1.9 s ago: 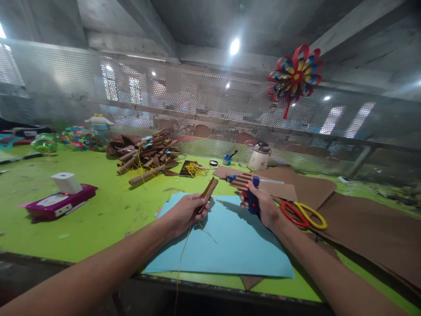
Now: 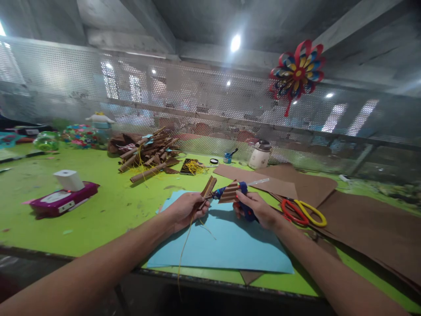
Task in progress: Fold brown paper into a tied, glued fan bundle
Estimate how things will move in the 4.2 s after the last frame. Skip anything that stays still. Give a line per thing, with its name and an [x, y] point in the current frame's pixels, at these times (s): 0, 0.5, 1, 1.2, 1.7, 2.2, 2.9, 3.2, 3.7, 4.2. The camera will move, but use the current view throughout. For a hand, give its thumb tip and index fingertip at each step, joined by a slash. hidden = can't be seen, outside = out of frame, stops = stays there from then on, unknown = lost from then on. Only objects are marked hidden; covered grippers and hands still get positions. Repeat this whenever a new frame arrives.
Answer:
folded brown paper bundle: [206, 192] [206, 192] [209, 194] [211, 195] [212, 201] [213, 200] [216, 199] [216, 200] stops
blue hot glue gun: [239, 192] [247, 185] [238, 194] [258, 197] stops
pleated brown paper scrap: [229, 193] [239, 185] hidden hidden hidden hidden hidden hidden hidden hidden
left hand: [207, 202]/[209, 201] [206, 201]/[212, 198] [209, 203]/[214, 203] [211, 204]/[215, 206] [212, 210]/[214, 214] [215, 196]/[218, 209] [220, 201]/[218, 209] [220, 204]/[220, 210] stops
right hand: [238, 192]/[238, 208] [246, 185]/[245, 201] [245, 200]/[240, 190] [240, 190]/[237, 182] [215, 190]/[220, 179] [216, 193]/[220, 183] [223, 187]/[223, 181] [225, 187]/[224, 183] [224, 186]/[223, 181] [220, 193]/[221, 183]

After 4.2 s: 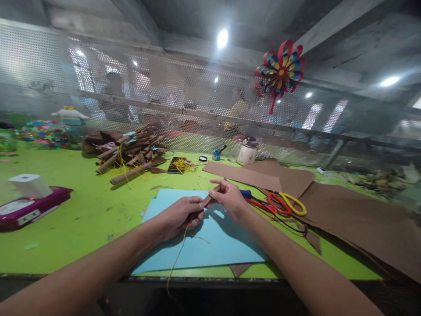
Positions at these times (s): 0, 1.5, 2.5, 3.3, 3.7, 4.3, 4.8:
folded brown paper bundle: [207, 201] [205, 198] [201, 195] [200, 191] [200, 189] [193, 185] [194, 185]
yellow string: [180, 252] [182, 249] [183, 250] [190, 245] [189, 243] [187, 247] [191, 247]
left hand: [208, 206]/[209, 209] [206, 203]/[207, 207] [200, 199]/[205, 203] [199, 194]/[206, 198] [200, 193]/[208, 195] [196, 189]/[202, 190] [196, 186]/[203, 191]
right hand: [208, 191]/[210, 181] [226, 175]/[227, 177] [216, 186]/[217, 180] [220, 200]/[223, 206] [211, 189]/[216, 198] [189, 226]/[192, 234] [186, 229]/[193, 241]

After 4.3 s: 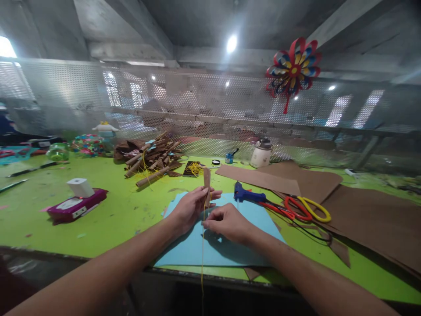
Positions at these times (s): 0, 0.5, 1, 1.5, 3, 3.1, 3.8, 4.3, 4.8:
folded brown paper bundle: [207, 187] [208, 187] [206, 189] [205, 191] [206, 196] stops
blue hot glue gun: [247, 195] [247, 195] [247, 195] [247, 195] [249, 179] [244, 188] [236, 191] stops
pleated brown paper scrap: hidden hidden hidden hidden [245, 180] [241, 195] [221, 229] stops
yellow string: [203, 244] [206, 245] [203, 246] [204, 251] [198, 249] [198, 249] [196, 251] stops
left hand: [209, 190]/[215, 191] [210, 188]/[216, 192] [207, 189]/[214, 194] [206, 188]/[215, 195] [208, 193]/[215, 201] [209, 193]/[216, 200] [209, 196]/[215, 205] stops
right hand: [204, 225]/[207, 232] [201, 227]/[208, 239] [198, 236]/[205, 242] [199, 238]/[206, 242] [255, 185]/[243, 192] [248, 196]/[242, 206] [239, 198]/[237, 207] [239, 199]/[240, 212] [239, 198]/[242, 214]

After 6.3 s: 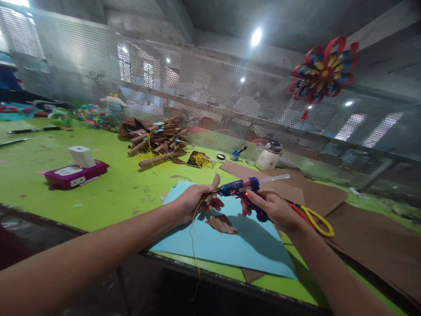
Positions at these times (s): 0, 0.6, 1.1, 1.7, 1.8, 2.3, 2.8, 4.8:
blue hot glue gun: [244, 189] [244, 189] [244, 190] [242, 197] [247, 190] [251, 187] [253, 196] [253, 196]
yellow string: [193, 246] [193, 247] [193, 248] [198, 246] [197, 246] [195, 240] [202, 242] [204, 243]
left hand: [214, 190]/[219, 199] [213, 191]/[218, 198] [213, 190]/[219, 198] [213, 190]/[217, 195] [213, 190]/[218, 197] [216, 187]/[219, 196] [218, 186]/[219, 192] [216, 180]/[214, 186]
right hand: [247, 193]/[245, 212] [248, 193]/[247, 211] [248, 194]/[245, 212] [249, 199]/[246, 217] [255, 195]/[250, 212] [251, 194]/[248, 188] [221, 195]/[222, 201] [212, 189]/[214, 205]

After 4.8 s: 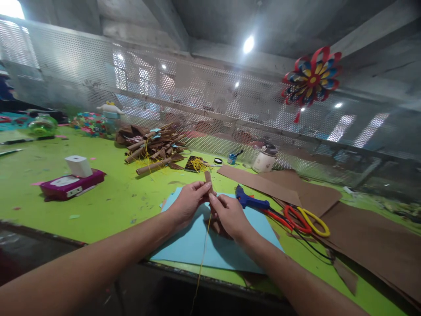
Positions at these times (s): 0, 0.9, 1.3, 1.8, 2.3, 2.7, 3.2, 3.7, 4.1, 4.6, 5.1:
folded brown paper bundle: [210, 190] [210, 190] [210, 190] [211, 188] [210, 186] [208, 186] [214, 180] [216, 181] [221, 187] [231, 206] [227, 201]
yellow string: [204, 248] [207, 249] [208, 249] [209, 247] [207, 246] [207, 247] [206, 238] [200, 237] [199, 244] [199, 255] [193, 258]
left hand: [215, 185]/[213, 191] [214, 186]/[212, 192] [212, 186]/[212, 190] [219, 193]/[217, 190] [217, 190]/[214, 189] [215, 189]/[213, 187] [214, 187]/[220, 191] [214, 186]/[222, 192] [218, 191]/[226, 199] [227, 203]/[236, 218] [233, 212]/[234, 198]
right hand: [211, 195]/[214, 210] [212, 201]/[213, 213] [212, 200]/[213, 212] [214, 198]/[215, 211] [211, 201]/[214, 213] [210, 202]/[212, 214] [214, 197]/[214, 206] [220, 189]/[227, 206] [237, 174]/[231, 174] [235, 183]/[224, 175] [233, 180]/[227, 180]

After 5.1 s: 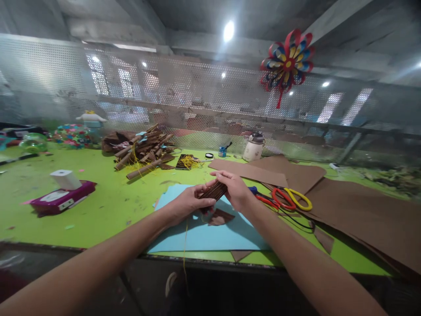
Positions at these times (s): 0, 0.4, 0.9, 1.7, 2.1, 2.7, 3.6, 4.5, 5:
folded brown paper bundle: [212, 193] [211, 190] [204, 181] [206, 186] [207, 188] [209, 191] [204, 183] [204, 190] [215, 171]
yellow string: [185, 248] [182, 245] [186, 238] [181, 246] [180, 246] [182, 249] [183, 244] [180, 244] [189, 231]
left hand: [217, 202]/[220, 189] [217, 202]/[218, 200] [211, 191]/[211, 188] [206, 187]/[210, 197] [207, 189]/[213, 199] [212, 193]/[215, 200] [207, 188]/[211, 189] [199, 178]/[209, 191] [186, 169]/[189, 176]
right hand: [216, 173]/[211, 174] [217, 169]/[212, 172] [214, 173]/[214, 173] [214, 182]/[212, 168] [216, 185]/[212, 171] [219, 189]/[209, 180] [215, 183]/[212, 167] [217, 191]/[211, 192] [216, 171]/[217, 175]

